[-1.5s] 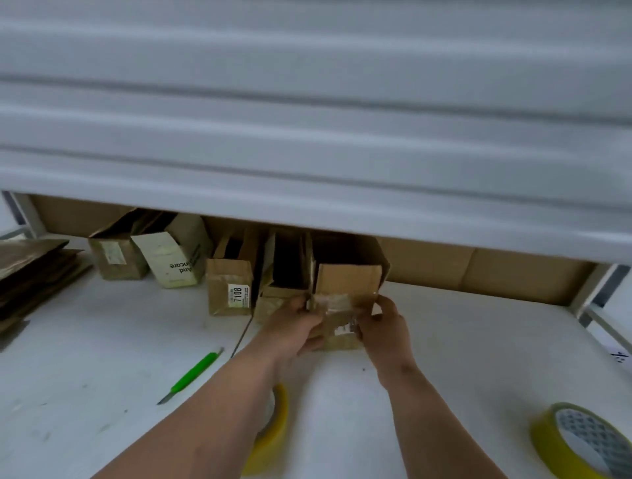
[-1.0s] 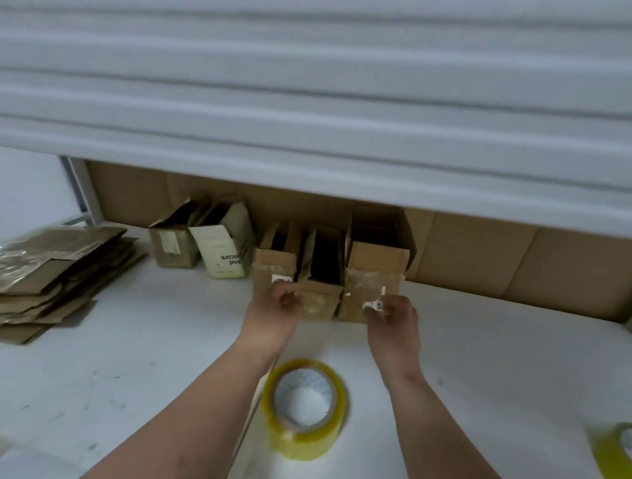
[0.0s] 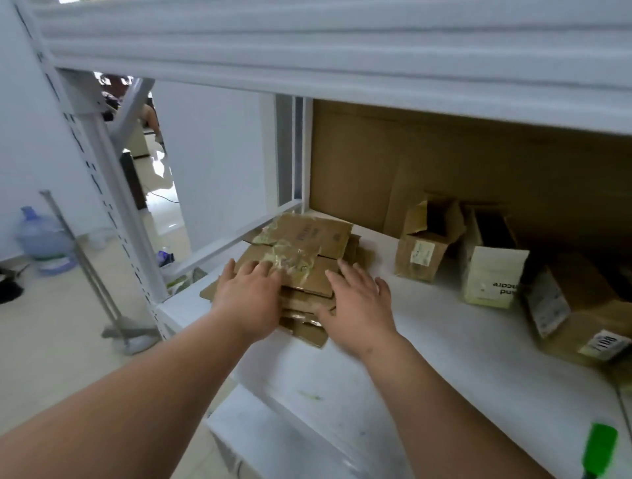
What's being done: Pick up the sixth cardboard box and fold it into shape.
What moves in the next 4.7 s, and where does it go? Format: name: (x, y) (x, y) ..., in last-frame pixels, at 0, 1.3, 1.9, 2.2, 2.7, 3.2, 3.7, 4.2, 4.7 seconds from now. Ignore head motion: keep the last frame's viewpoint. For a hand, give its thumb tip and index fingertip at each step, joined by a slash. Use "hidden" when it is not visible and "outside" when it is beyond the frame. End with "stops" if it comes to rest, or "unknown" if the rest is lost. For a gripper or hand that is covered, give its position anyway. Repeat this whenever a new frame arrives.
PROYA cardboard box with shipping label: (296, 252) (426, 307) (474, 359) (449, 368) (470, 386) (462, 389) (471, 395) (466, 404) (474, 408)
left hand: (280, 293)/(286, 265) (314, 287)/(324, 295) (433, 355)/(411, 292) (417, 349)/(391, 294) (440, 348)/(432, 359) (432, 336)/(392, 356) (454, 368)/(443, 264) (449, 350)/(450, 326) (518, 408)/(478, 339)
right hand: (315, 301)/(327, 265) (524, 353)/(597, 344) outside outside outside/(591, 382) (581, 432)/(576, 400) (569, 413)/(621, 337) (568, 411)/(563, 392) (562, 407)/(552, 396)

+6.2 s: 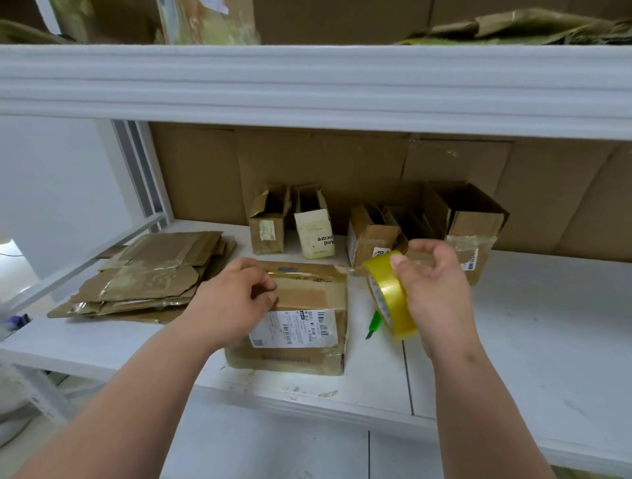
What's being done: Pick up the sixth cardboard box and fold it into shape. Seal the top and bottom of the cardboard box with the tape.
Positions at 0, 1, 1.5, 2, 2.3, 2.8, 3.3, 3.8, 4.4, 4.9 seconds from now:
yellowish packing tape roll: (391, 294) (313, 269) (268, 250) (270, 256) (260, 256) (267, 249) (300, 236) (345, 235) (387, 259) (395, 276)
left hand: (277, 286)/(279, 288) (265, 268)/(265, 224) (240, 255)/(239, 247) (210, 230)/(211, 250) (203, 225)/(199, 250) (197, 239)/(194, 250) (196, 244)/(195, 248) (200, 243)/(199, 247) (199, 248)/(199, 255) (198, 236)/(205, 246)
right hand: (398, 248)/(407, 243) (295, 284)/(297, 262) (262, 272)/(257, 252) (265, 259)/(274, 253) (251, 260)/(279, 263) (276, 252)/(285, 254) (311, 247)/(290, 226) (362, 235)/(334, 218) (364, 247)/(367, 238) (369, 257)/(371, 252)

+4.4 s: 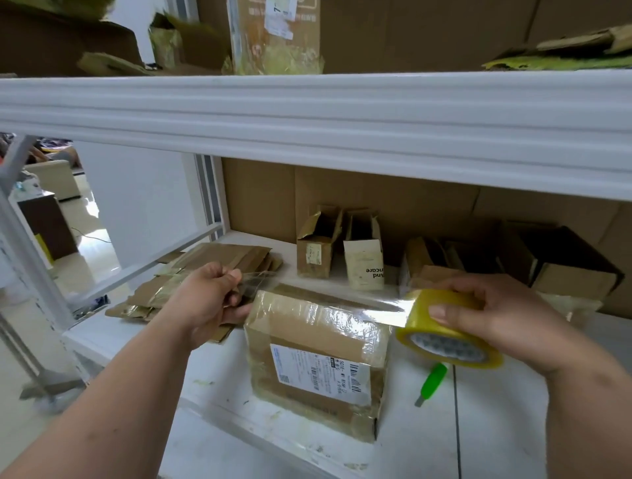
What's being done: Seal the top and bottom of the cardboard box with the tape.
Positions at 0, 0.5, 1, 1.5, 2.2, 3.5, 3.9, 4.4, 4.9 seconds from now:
PROYA cardboard box with shipping label: (316, 358) (316, 358) (316, 358) (316, 358) (316, 357) (327, 360) (328, 358) (323, 343) (306, 341)
yellowish packing tape roll: (449, 328) (458, 345) (444, 365) (436, 374) (432, 372) (429, 378) (433, 377) (410, 374) (387, 399)
left hand: (240, 273)/(238, 281) (240, 261)/(245, 273) (239, 276)/(245, 276) (249, 301)/(242, 304) (281, 293)/(268, 314) (305, 285)/(290, 275) (406, 358)/(336, 286) (363, 331)/(370, 292) (337, 352)/(349, 303)
right hand: (420, 304)/(424, 293) (424, 314)/(428, 307) (410, 328)/(417, 328) (408, 336)/(412, 336) (399, 339)/(400, 333) (402, 343)/(403, 339) (417, 332)/(401, 337) (408, 347)/(398, 331) (400, 395)/(379, 360)

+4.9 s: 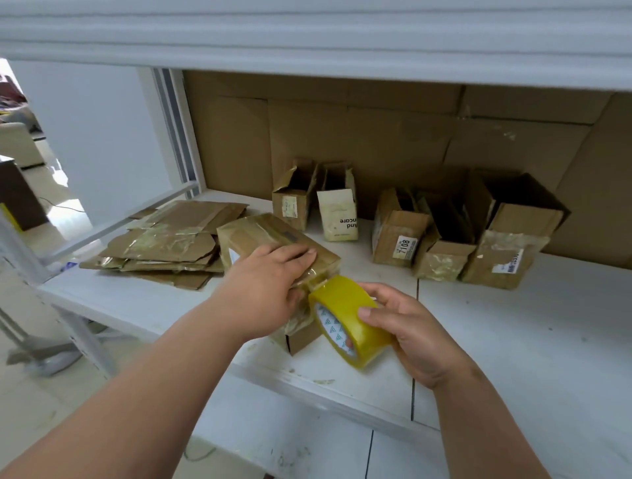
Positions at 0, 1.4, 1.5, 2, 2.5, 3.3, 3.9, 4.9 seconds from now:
PROYA cardboard box with shipping label: (276, 277) (315, 257) (316, 256) (310, 253) stops
yellowish packing tape roll: (349, 320) (351, 337) (352, 336) (349, 337) (349, 338) (348, 337) (348, 337) (356, 336)
green utility knife: hidden (404, 323) (407, 314) (370, 277) (348, 278) (388, 277) hidden hidden
left hand: (305, 285)/(317, 242) (327, 290)/(273, 246) (323, 287)/(270, 247) (305, 301)/(283, 254) (308, 297)/(281, 252) (305, 300)/(279, 249) (309, 297)/(282, 249) (280, 258)/(261, 218)
right hand: (359, 314)/(344, 290) (400, 323)/(387, 316) (400, 315)/(390, 311) (349, 279)/(335, 267) (331, 276)/(316, 270) (376, 276)/(368, 273) (322, 289)/(328, 290) (342, 290)/(341, 289)

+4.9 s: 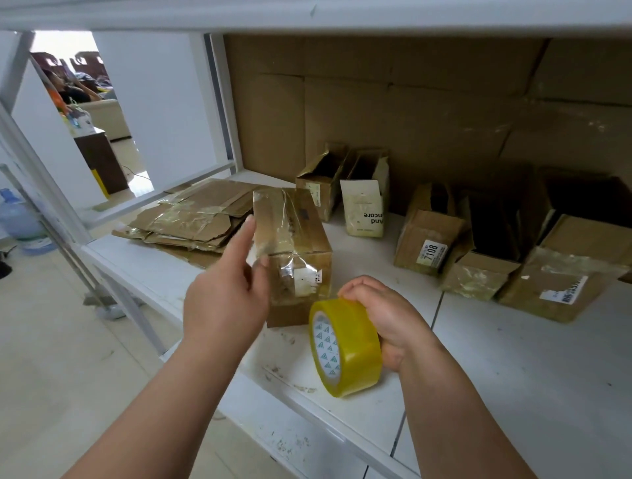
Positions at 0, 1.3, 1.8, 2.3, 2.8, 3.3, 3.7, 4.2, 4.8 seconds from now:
PROYA cardboard box with shipping label: (292, 255) (292, 255) (292, 255) (292, 255) (292, 255) (292, 255) (292, 255) (309, 242) (308, 238)
yellowish packing tape roll: (345, 348) (346, 332) (318, 303) (376, 299) (393, 253) (380, 268) (370, 277) (364, 288) (350, 310)
left hand: (265, 253)/(250, 206) (323, 274)/(316, 285) (277, 250)/(276, 265) (232, 229)/(238, 244) (212, 224)/(218, 235) (227, 262)/(228, 272) (254, 263)/(231, 261) (278, 241)/(266, 238) (266, 244)/(269, 250)
right hand: (339, 294)/(336, 294) (332, 279)/(321, 281) (350, 308)/(336, 303) (437, 299)/(386, 287) (384, 212)/(385, 223) (364, 229)/(364, 241) (356, 239)/(356, 251) (358, 248)/(360, 265) (310, 250)/(338, 261)

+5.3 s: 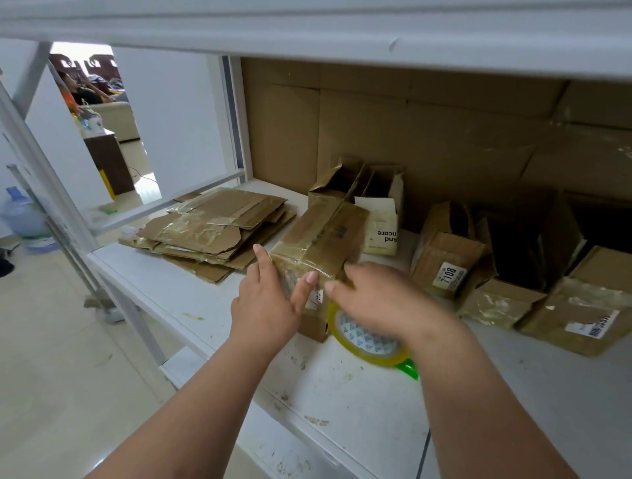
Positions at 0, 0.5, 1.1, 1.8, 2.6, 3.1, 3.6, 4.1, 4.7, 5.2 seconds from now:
PROYA cardboard box with shipping label: (318, 259) (311, 248) (322, 250) (329, 264) (332, 257) (332, 257) (332, 257) (332, 257) (332, 257) (330, 251)
yellowish packing tape roll: (367, 333) (341, 320) (302, 324) (306, 350) (310, 350) (309, 347) (308, 343) (309, 347) (305, 351) (339, 319)
green utility knife: (407, 368) (407, 368) (407, 368) (407, 368) (389, 331) (303, 286) (316, 279) (359, 322) (392, 319) (392, 319)
left hand: (314, 271)/(257, 240) (324, 270)/(255, 232) (304, 273)/(264, 213) (292, 257)/(295, 232) (294, 297)/(290, 314) (289, 291)/(294, 301) (286, 290)/(287, 304) (294, 288)/(294, 298) (283, 278)/(271, 248) (297, 266)/(294, 236)
right hand: (327, 275)/(337, 277) (333, 276)/(333, 289) (309, 326)/(302, 309) (317, 352)/(305, 343) (401, 335)/(399, 333) (315, 276)/(303, 265) (329, 271)/(321, 268) (371, 318)/(365, 305) (312, 295)/(311, 305) (341, 275)/(341, 283)

